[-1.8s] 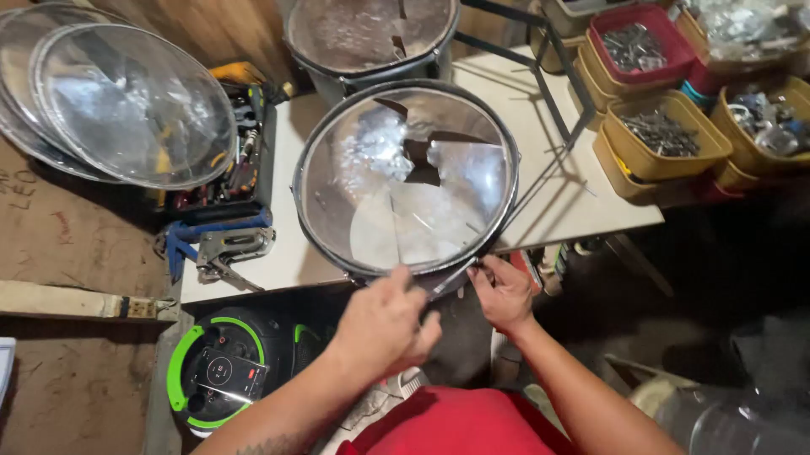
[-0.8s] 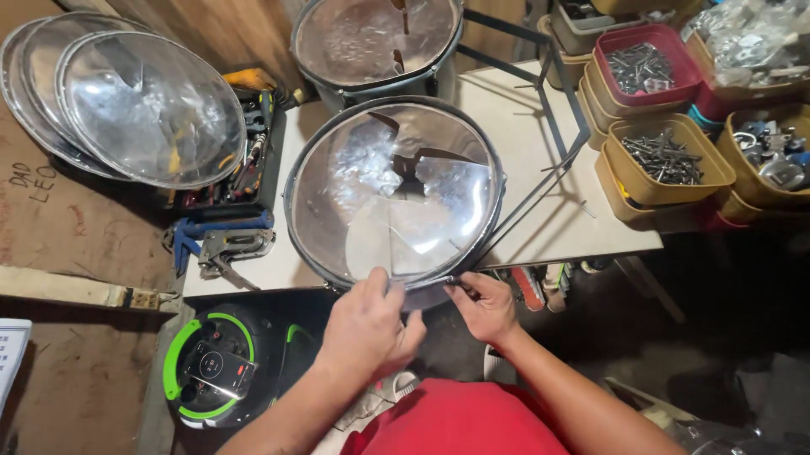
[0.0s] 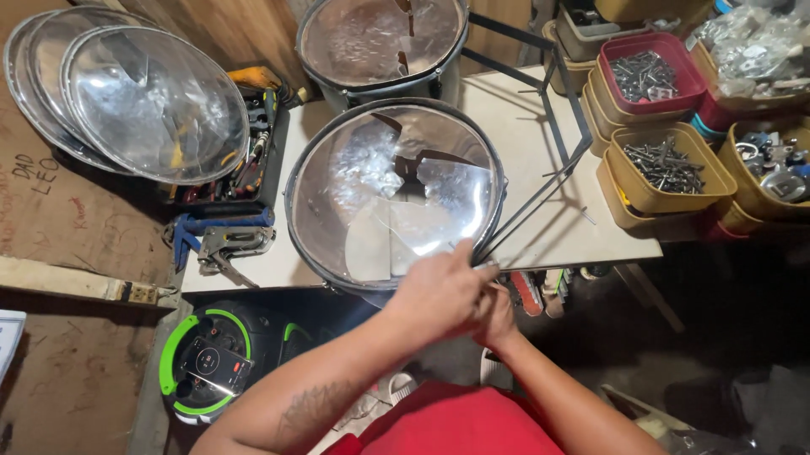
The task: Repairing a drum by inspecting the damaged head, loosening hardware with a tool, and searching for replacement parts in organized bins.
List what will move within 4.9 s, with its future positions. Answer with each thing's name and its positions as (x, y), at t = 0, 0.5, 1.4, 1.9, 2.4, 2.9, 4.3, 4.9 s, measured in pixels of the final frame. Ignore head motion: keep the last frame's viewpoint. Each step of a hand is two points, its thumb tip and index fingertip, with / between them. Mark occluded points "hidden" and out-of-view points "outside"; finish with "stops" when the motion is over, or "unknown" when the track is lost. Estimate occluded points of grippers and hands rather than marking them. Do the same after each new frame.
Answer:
metal L-shaped hex key: (427, 282) (426, 280) (420, 278) (454, 312) (457, 284) (461, 257) (423, 287) (445, 259)
left hand: (486, 297)/(490, 276) (409, 297)/(396, 282) (387, 281)/(402, 276) (462, 379)/(456, 361) (472, 274)/(483, 264) (448, 241)/(473, 239) (380, 302)/(384, 307) (503, 292)/(518, 272)
right hand: (456, 297)/(465, 301) (452, 289)/(454, 286) (447, 284)/(439, 278) (449, 293)/(454, 288) (454, 292)/(469, 304) (446, 287)/(452, 285) (446, 283)/(456, 289) (445, 290)/(456, 297)

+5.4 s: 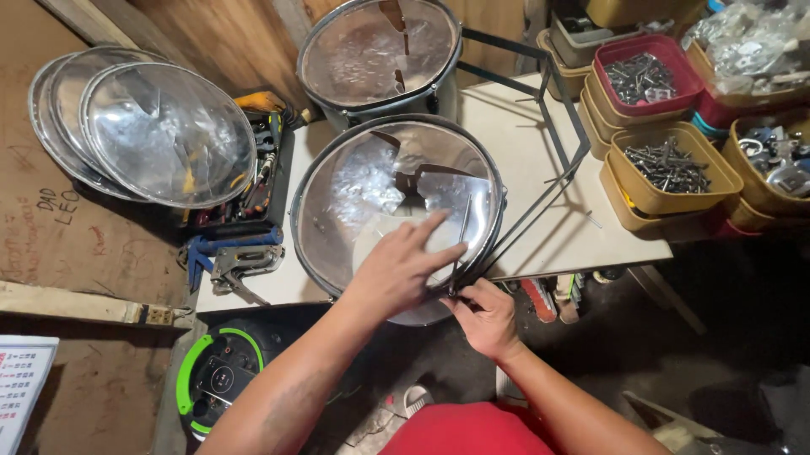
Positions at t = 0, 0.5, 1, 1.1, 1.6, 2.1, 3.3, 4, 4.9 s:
metal L-shaped hex key: (461, 246) (421, 297) (456, 321) (470, 315) (428, 278) (458, 305) hidden (435, 287) (431, 283)
left hand: (421, 261)/(469, 248) (385, 325)/(383, 306) (464, 379)/(456, 346) (473, 362)/(479, 335) (432, 285)/(421, 270) (466, 356)/(463, 324) (419, 294)/(419, 285) (430, 284)/(427, 283) (501, 315)/(516, 299)
right hand: (446, 297)/(452, 298) (446, 297)/(453, 296) (454, 296)/(454, 298) (450, 296)/(468, 313) (447, 298)/(453, 298) (453, 298)/(453, 300) (446, 297)/(455, 297) (446, 296)/(453, 298) (450, 301)/(462, 312)

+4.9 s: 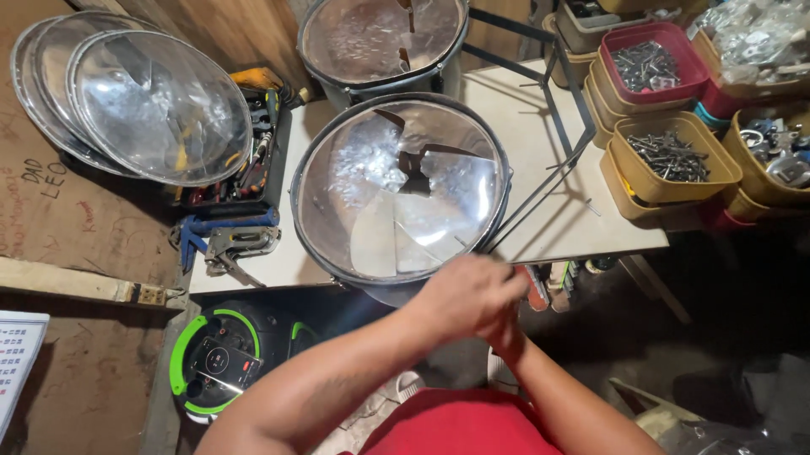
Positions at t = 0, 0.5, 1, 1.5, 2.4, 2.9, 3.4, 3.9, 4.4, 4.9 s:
metal L-shaped hex key: (437, 265) (434, 263) (458, 282) (420, 198) hidden hidden (449, 293) (441, 235) (420, 240) (413, 230)
left hand: (508, 297)/(524, 281) (419, 262)/(403, 256) (499, 354)/(492, 320) (446, 231)/(440, 225) (495, 318)/(500, 306) (434, 248)/(427, 245) (453, 329)/(461, 281) (425, 255)/(434, 233) (406, 257)/(402, 244) (404, 244)/(398, 231)
right hand: (453, 285)/(465, 295) (448, 281)/(456, 281) (448, 286)/(468, 301) (454, 281)/(460, 281) (399, 268)/(403, 281) (462, 272)/(469, 275) (459, 277)/(478, 294) (450, 280)/(461, 282) stops

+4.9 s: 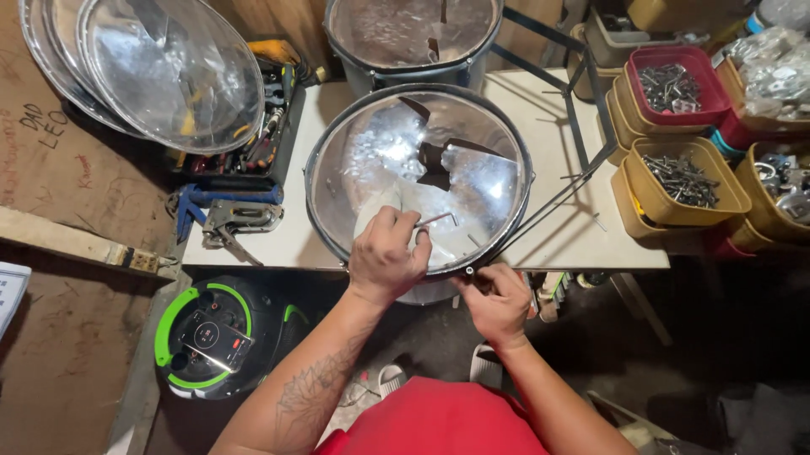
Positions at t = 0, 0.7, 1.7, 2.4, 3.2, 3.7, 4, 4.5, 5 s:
metal L-shaped hex key: (433, 220) (432, 219) (432, 220) (430, 220) (430, 221) (438, 264) (489, 290) (491, 299) (489, 299)
left hand: (421, 233)/(418, 219) (422, 233)/(416, 222) (425, 234)/(417, 222) (425, 234)/(417, 222) (425, 234)/(417, 222) (452, 271)/(453, 257) (470, 288)/(462, 271) (468, 284)/(468, 269) (462, 276)/(466, 272)
right hand: (462, 274)/(473, 277) (458, 278)/(473, 279) (468, 275)/(474, 279) (459, 277)/(474, 279) (464, 274)/(473, 278) (464, 273)/(467, 279) (469, 279)/(475, 276) (463, 279)/(471, 280) (484, 290)/(465, 285)

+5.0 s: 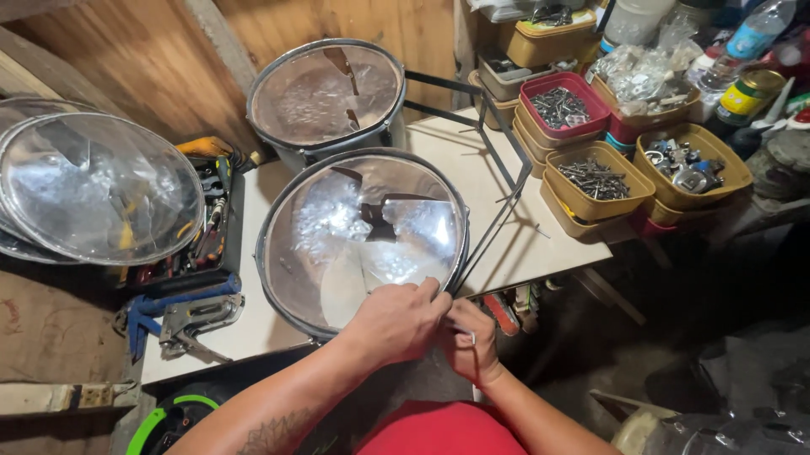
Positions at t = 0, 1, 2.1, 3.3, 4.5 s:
metal L-shaped hex key: (461, 332) (384, 282) (281, 371) (293, 354) (401, 361)
drum tension bolt with lug: hidden (446, 319) (591, 211) hidden hidden
left hand: (430, 317)/(432, 312) (395, 294)/(387, 272) (290, 375)/(280, 368) (292, 354)/(298, 356) (409, 383)/(409, 360)
right hand: (454, 324)/(435, 325) (438, 319)/(437, 306) (598, 184)/(591, 198) (390, 237)/(394, 223) (395, 237)/(394, 230)

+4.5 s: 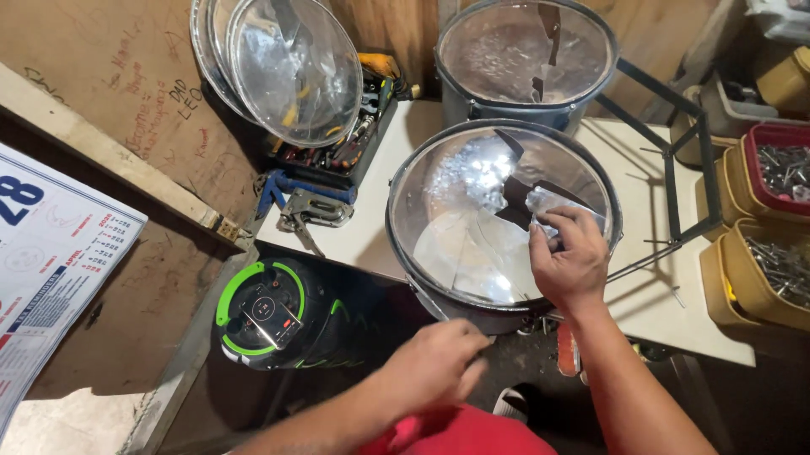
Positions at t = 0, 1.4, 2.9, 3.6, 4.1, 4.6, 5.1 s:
metal L-shaped hex key: (485, 341) hidden (416, 309) (441, 282) (458, 263) (449, 274) (441, 285)
left hand: (484, 364)/(492, 344) (504, 260)/(501, 259) (428, 356)/(425, 337) (432, 345)/(428, 323) (398, 290)/(410, 280) (375, 270)/(371, 258) (422, 297)/(430, 287)

